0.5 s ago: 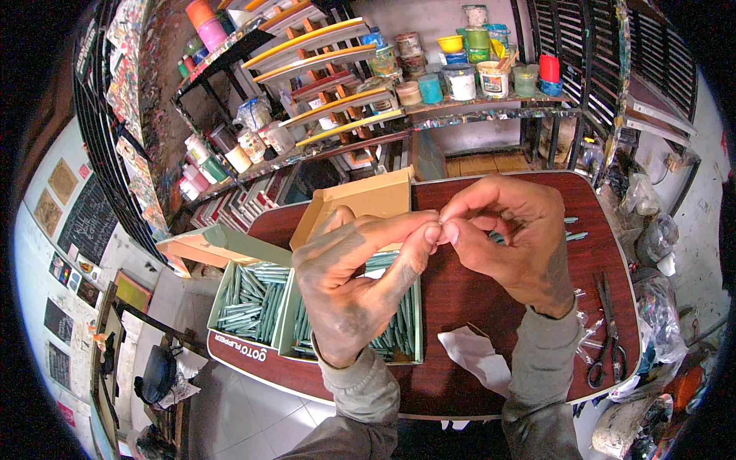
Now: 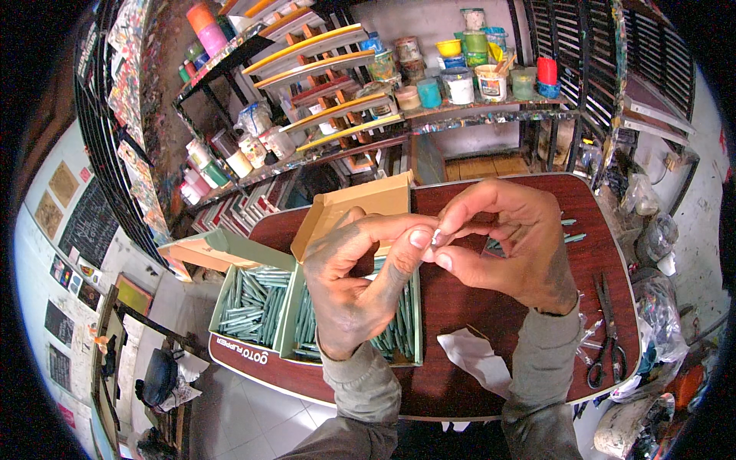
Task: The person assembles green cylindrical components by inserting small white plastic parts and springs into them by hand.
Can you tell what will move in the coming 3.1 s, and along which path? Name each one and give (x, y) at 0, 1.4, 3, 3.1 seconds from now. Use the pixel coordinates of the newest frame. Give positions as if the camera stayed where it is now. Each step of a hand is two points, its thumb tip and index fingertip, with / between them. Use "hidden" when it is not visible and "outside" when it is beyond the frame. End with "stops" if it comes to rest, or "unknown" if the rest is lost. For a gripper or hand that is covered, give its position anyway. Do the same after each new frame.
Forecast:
small clear plastic bag with white label: (437, 239) (384, 271) (354, 274) (357, 273)
left hand: (424, 237)/(421, 222) (368, 208)/(379, 212) (350, 208)/(345, 192) (352, 207)/(348, 193)
right hand: (445, 254)/(450, 228) (401, 255)/(424, 209) (444, 268)/(443, 260) (444, 256)/(444, 248)

